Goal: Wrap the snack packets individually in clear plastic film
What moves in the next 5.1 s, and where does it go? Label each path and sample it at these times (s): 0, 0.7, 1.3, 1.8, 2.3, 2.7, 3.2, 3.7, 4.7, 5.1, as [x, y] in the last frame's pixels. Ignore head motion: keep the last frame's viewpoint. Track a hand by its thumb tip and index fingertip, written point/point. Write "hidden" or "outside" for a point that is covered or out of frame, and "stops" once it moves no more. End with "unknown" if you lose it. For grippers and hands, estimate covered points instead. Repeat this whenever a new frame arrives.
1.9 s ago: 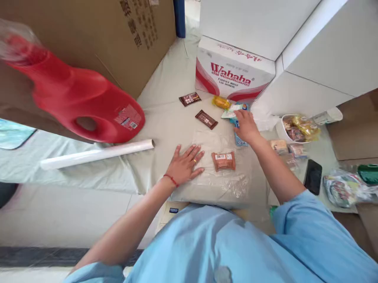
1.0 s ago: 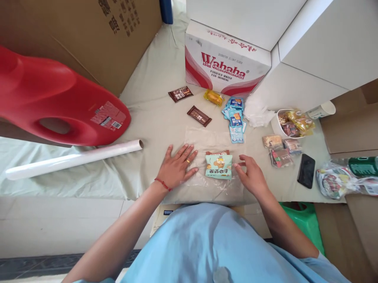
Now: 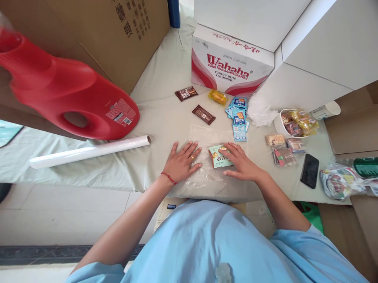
left hand: [200, 164]/[203, 149] [200, 164]/[203, 149] [197, 161]/[201, 145] [187, 158]/[189, 145] [187, 158]/[195, 152] [201, 155]/[202, 143] [198, 149]/[198, 151] [201, 159]/[207, 152] [191, 144]/[191, 146] [188, 178]/[207, 166]
right hand: [222, 173]/[219, 151] [217, 165]/[213, 149] [213, 166]/[212, 145] [227, 190]/[223, 184] [232, 185]/[225, 182] [231, 185]/[223, 183] [233, 185]/[227, 183] [234, 184]/[228, 181] [237, 180]/[230, 176] [235, 167]/[228, 165]

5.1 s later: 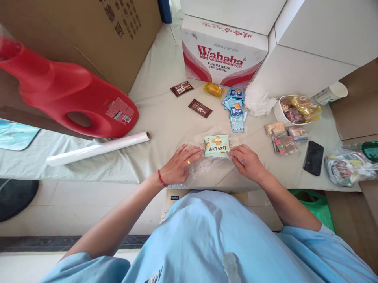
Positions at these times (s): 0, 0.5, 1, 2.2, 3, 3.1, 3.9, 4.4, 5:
clear plastic film sheet: [214, 153] [212, 144] [215, 142] [216, 144] [218, 141] [217, 141] [214, 140] [217, 146] [218, 147]
left hand: [187, 170]/[204, 158] [188, 143]/[191, 150] [187, 140]/[190, 150] [215, 152]/[222, 147] [219, 146]/[224, 142] [219, 147]/[224, 142] [220, 147]/[221, 145] [214, 145]/[213, 139] [202, 135]/[198, 139]
right hand: [232, 157]/[225, 155] [229, 145]/[226, 144] [226, 131]/[227, 124] [219, 137]/[214, 139] [223, 125]/[221, 120] [218, 127]/[217, 116] [224, 139]/[223, 142] [221, 147]/[213, 146] [218, 152]/[210, 149]

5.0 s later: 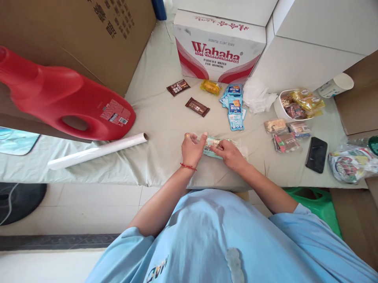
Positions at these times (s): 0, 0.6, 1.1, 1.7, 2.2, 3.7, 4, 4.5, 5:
mint green snack packet: [214, 147] [213, 148] [213, 149] [214, 145] [215, 147] [213, 144] [211, 142] [215, 177] [262, 171]
orange-brown snack packet: hidden hidden hidden hidden hidden hidden hidden [215, 177] [263, 173]
clear plastic film sheet: [216, 146] [213, 148] [216, 149] [224, 145] [221, 147] [212, 145] [210, 143] [214, 178] [262, 173]
left hand: [200, 134]/[196, 139] [182, 135]/[179, 126] [201, 147]/[199, 149] [215, 158]/[216, 144] [215, 156]/[218, 144] [190, 158]/[196, 154] [194, 160]/[200, 160] [217, 174]/[211, 161] [195, 182]/[192, 172]
right hand: [217, 151]/[209, 148] [219, 154]/[210, 150] [219, 153]/[210, 151] [247, 136]/[245, 133] [236, 140]/[240, 142] [198, 154]/[205, 145] [213, 143]/[213, 140] [228, 164]/[224, 157] [267, 161]/[269, 152]

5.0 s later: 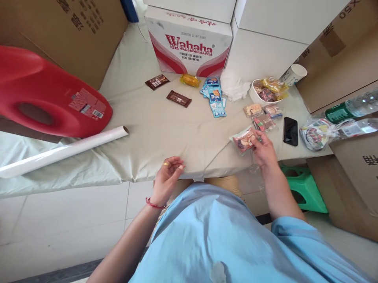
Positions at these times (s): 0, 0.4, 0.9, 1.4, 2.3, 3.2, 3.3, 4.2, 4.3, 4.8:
mint green snack packet: [244, 140] [246, 118] [242, 118] stops
orange-brown snack packet: [245, 140] [247, 118] [243, 117] stops
clear plastic film sheet: [244, 140] [246, 118] [242, 118] stops
clear plastic film sheet: hidden hidden [243, 90] [207, 127] [205, 133] [194, 137] [195, 139] [197, 124] [199, 123] [197, 129]
left hand: [184, 165]/[179, 159] [169, 152]/[168, 149] [176, 157]/[178, 155] [183, 135]/[185, 137] [189, 134]/[187, 137] [181, 130]/[183, 136] [183, 131]/[185, 136] [175, 130]/[173, 139] [180, 131]/[183, 145] [177, 126]/[181, 135]
right hand: [250, 137]/[251, 131] [247, 115]/[240, 113] [240, 91]/[243, 87] [208, 120]/[208, 123] [218, 125]/[220, 130] [216, 127]/[217, 131] [205, 134]/[206, 138] [219, 131]/[220, 135] [216, 132]/[217, 136] [205, 146]/[210, 151]

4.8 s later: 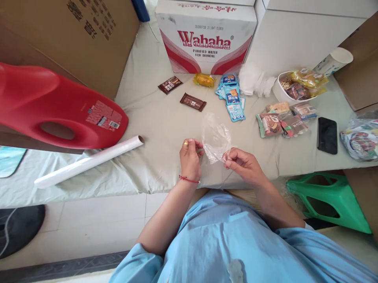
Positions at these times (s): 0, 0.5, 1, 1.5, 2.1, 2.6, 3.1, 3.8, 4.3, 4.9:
clear plastic film sheet: [216, 140] [219, 148] [212, 144] [210, 150] [209, 149] [209, 141] [214, 151] [220, 156] [209, 154] [217, 155]
left hand: [194, 136]/[197, 145] [210, 144]/[210, 161] [198, 143]/[197, 151] [181, 138]/[185, 147] [184, 145]/[191, 150] [167, 137]/[170, 143] [169, 145]/[160, 148] [200, 156]/[192, 162] [174, 169]/[166, 170] [204, 145]/[204, 131]
right hand: [226, 162]/[231, 167] [227, 166]/[231, 171] [227, 167]/[231, 170] [235, 155]/[238, 160] [223, 148]/[225, 151] [246, 145]/[248, 147] [246, 143]/[248, 147] [249, 145]/[252, 148] [240, 147]/[239, 149] [253, 154]/[253, 155]

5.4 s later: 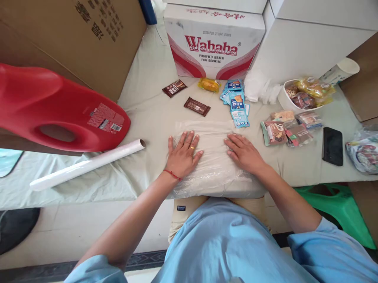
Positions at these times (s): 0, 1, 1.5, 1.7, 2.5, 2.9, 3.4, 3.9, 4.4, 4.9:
dark brown snack packet: [197, 107] [171, 86] [196, 95] [197, 96] [201, 99] [199, 101] [206, 143] [221, 142] [198, 147] [199, 148]
dark brown snack packet with white lettering: [174, 88] [166, 87] [189, 97] [191, 98] [195, 102] [195, 102] [199, 143] [215, 143] [193, 147] [194, 148]
left hand: [202, 151]/[200, 136] [200, 152]/[198, 137] [199, 152]/[198, 137] [199, 151]/[198, 138] [198, 151]/[198, 138] [198, 152]/[198, 138] [196, 151]/[198, 138] [192, 148]/[195, 135] stops
right hand: [229, 153]/[223, 142] [179, 90]/[174, 84] [197, 103]/[204, 103] unknown

